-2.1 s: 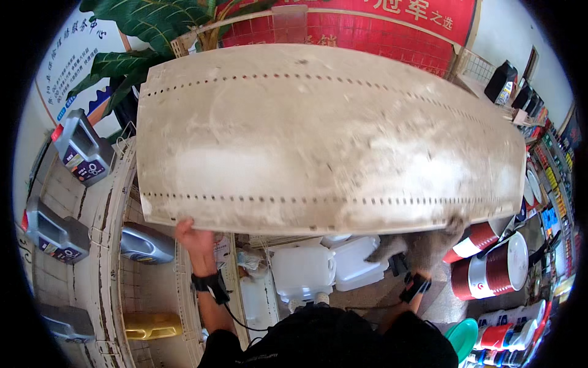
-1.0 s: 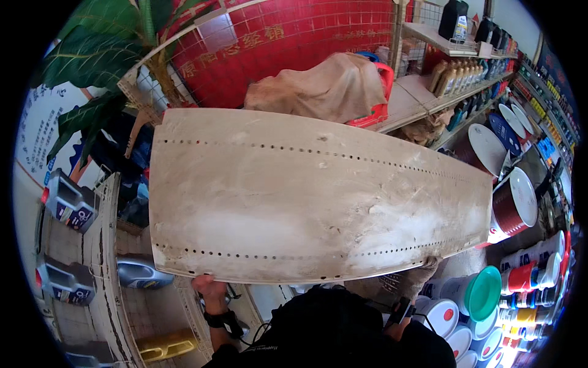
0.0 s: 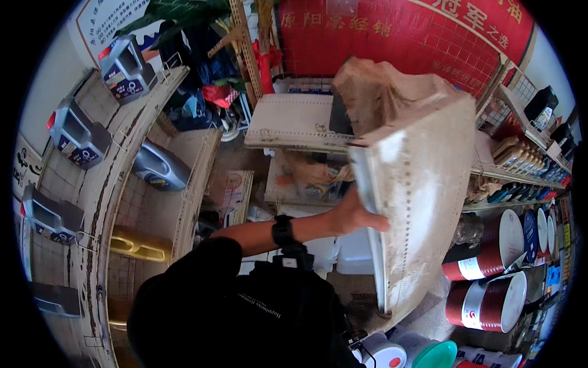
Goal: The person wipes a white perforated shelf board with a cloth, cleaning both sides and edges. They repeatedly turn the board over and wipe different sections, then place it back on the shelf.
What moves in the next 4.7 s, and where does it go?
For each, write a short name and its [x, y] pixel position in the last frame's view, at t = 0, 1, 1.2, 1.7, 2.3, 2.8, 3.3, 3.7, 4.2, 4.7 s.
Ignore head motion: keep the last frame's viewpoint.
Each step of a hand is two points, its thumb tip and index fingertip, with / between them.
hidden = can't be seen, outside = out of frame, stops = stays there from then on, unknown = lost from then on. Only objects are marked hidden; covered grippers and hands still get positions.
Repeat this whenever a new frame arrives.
white perforated shelf board: [423, 202] [443, 289] [430, 302] [423, 292] [409, 289] [404, 288] [396, 282] [387, 277] [381, 268] [387, 257]
brown striped cloth: [369, 317] [363, 328] [365, 333] [365, 319] [357, 321] [357, 321] [346, 289] [346, 289] [352, 313] [366, 316]
left hand: [384, 229]/[398, 187] [412, 312]/[446, 282] [414, 323]/[442, 302] [393, 316]/[428, 296] [382, 313]/[407, 296] [378, 312]/[405, 296] [380, 319]/[400, 297] [369, 311]/[367, 308] [357, 303]/[359, 298] [363, 287]/[363, 283]
right hand: [381, 300]/[384, 305] [364, 309]/[368, 310] [363, 309]/[368, 310] [361, 299]/[366, 300] [357, 307]/[364, 308] [353, 309]/[359, 309] [349, 311]/[355, 311] [345, 307]/[352, 305] [340, 298]/[347, 294] [360, 309]/[368, 304]

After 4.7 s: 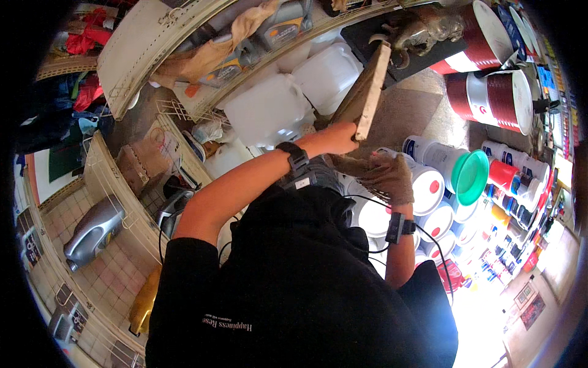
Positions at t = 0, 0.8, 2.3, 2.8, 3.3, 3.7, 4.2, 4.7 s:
white perforated shelf board: [366, 94] [359, 85] [375, 49] [352, 101] [356, 53] [345, 121] [355, 101] [388, 143]
brown striped cloth: [381, 175] [413, 133] [363, 110] [361, 62] [341, 104] [359, 82] [385, 69] [436, 122]
left hand: [359, 146]/[356, 139] [351, 119]/[350, 116] [362, 138]/[359, 126] [351, 135]/[349, 128] [340, 132]/[340, 128] [347, 157]/[349, 152] [364, 146]/[368, 126] [331, 146]/[335, 136]
right hand: [371, 170]/[376, 158] [412, 129]/[419, 121] [363, 92]/[371, 74] [360, 53]/[358, 36] [329, 87]/[335, 64] [355, 72]/[345, 56] [373, 55]/[376, 46] [432, 115]/[444, 107]

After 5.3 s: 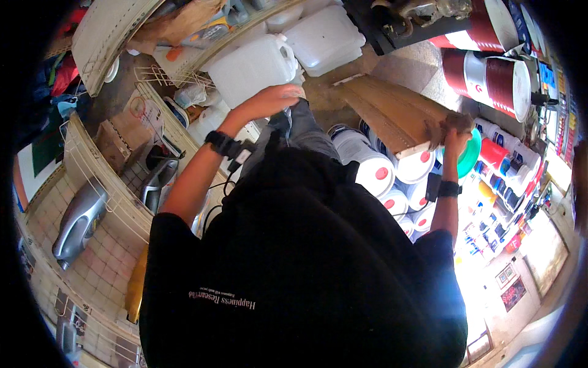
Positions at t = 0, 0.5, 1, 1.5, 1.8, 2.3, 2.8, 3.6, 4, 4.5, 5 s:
white perforated shelf board: [397, 115] [409, 107] [413, 101] [409, 106] [393, 95] [379, 79] [384, 68] [442, 54] [433, 55] [433, 50] [418, 56]
brown striped cloth: [450, 127] [439, 118] [437, 107] [431, 114] [409, 112] [391, 102] [399, 85] [404, 56] [384, 74] [377, 76] [374, 72]
left hand: [298, 101]/[302, 93] [397, 141]/[417, 109] [398, 122]/[404, 96] [400, 113]/[414, 83] [382, 101]/[391, 63] [370, 83]/[375, 59] [360, 68]/[354, 59] [381, 72]/[374, 62] [380, 82]/[378, 71] [369, 76]/[367, 66] [364, 76]/[363, 66]
right hand: [453, 125]/[468, 130] [453, 113]/[457, 113] [457, 105]/[474, 108] [444, 104]/[440, 112] [425, 104]/[426, 113] [403, 97]/[409, 92] [439, 83]/[435, 82] [418, 42]/[420, 39] [388, 48]/[388, 43] [395, 46]/[393, 36] [381, 62]/[381, 54]

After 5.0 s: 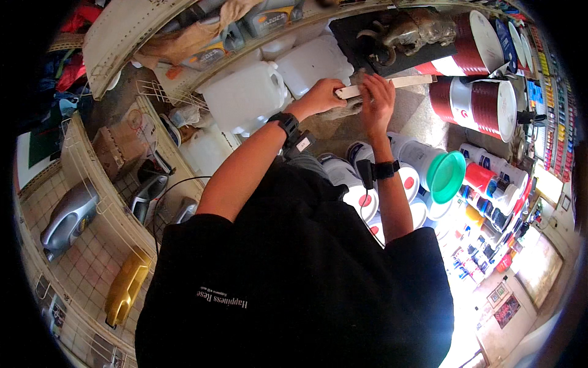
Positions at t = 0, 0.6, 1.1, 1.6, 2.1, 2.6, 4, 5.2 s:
white perforated shelf board: [397, 83] [365, 86] [414, 73] [416, 72] [425, 70] [426, 67] [419, 70] [410, 67]
brown striped cloth: [354, 99] [397, 83] [369, 84] [368, 87] [376, 79] [376, 75] [379, 89] [387, 75]
left hand: [345, 104]/[345, 94] [349, 99]/[350, 90] [344, 107]/[354, 94] [366, 70]/[363, 81] [380, 71]/[381, 75] [372, 58]/[375, 60] [379, 61]/[376, 58] [375, 67]/[377, 59]
right hand: [360, 90]/[360, 81] [447, 44]/[451, 44] [378, 54]/[380, 62] [381, 55]/[381, 52] [396, 53]/[394, 49] [389, 62]/[388, 61] [371, 105]/[366, 102] [429, 53]/[442, 52]

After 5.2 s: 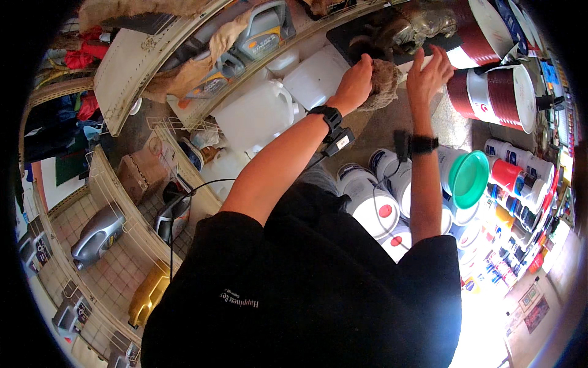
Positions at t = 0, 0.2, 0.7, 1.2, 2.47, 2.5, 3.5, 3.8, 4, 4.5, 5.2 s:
white perforated shelf board: [404, 69] [404, 80] [410, 74] [405, 82] [344, 141] [343, 139] [406, 155] [380, 158] [358, 156] [363, 162] [353, 160]
brown striped cloth: [381, 83] [382, 83] [391, 75] [388, 84] [385, 157] [386, 156] [384, 174] [366, 182] [350, 185] [346, 182] [331, 167]
left hand: [368, 76]/[367, 67] [369, 76]/[369, 66] [382, 65]/[382, 54] [377, 81]/[378, 70] [387, 141]/[387, 133] [387, 140]/[386, 133] [387, 157]/[385, 150] [360, 167]/[359, 161] [346, 172]/[345, 165] [340, 167]/[340, 160] [320, 150]/[321, 145]
right hand: [420, 50]/[434, 46] [403, 39]/[411, 34] [416, 37]/[426, 27] [414, 53]/[416, 42] [434, 123]/[433, 116] [435, 120]/[433, 114] [427, 138]/[423, 134] [403, 154]/[402, 149] [392, 159]/[394, 154] [393, 160]/[388, 152] [373, 137]/[365, 132]

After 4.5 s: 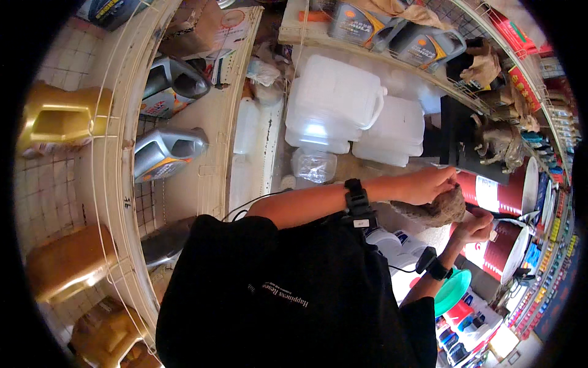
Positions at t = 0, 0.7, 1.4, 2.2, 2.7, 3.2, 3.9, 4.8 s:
white perforated shelf board: [464, 201] [470, 189] [480, 176] [428, 171] [439, 165] [439, 159] [414, 156] [427, 167]
brown striped cloth: [439, 209] [445, 181] [452, 151] [470, 179] [521, 194] [513, 217] [450, 149] [455, 142]
left hand: [451, 188]/[451, 183] [455, 156]/[454, 153] [458, 125]/[456, 123] [466, 144]/[468, 135] [460, 133]/[459, 123] [467, 120]/[468, 117] [457, 133]/[456, 121] [431, 117]/[419, 123]
right hand: [490, 213]/[476, 208] [494, 181]/[479, 176] [441, 171]/[442, 173] [506, 177]/[512, 183] unknown

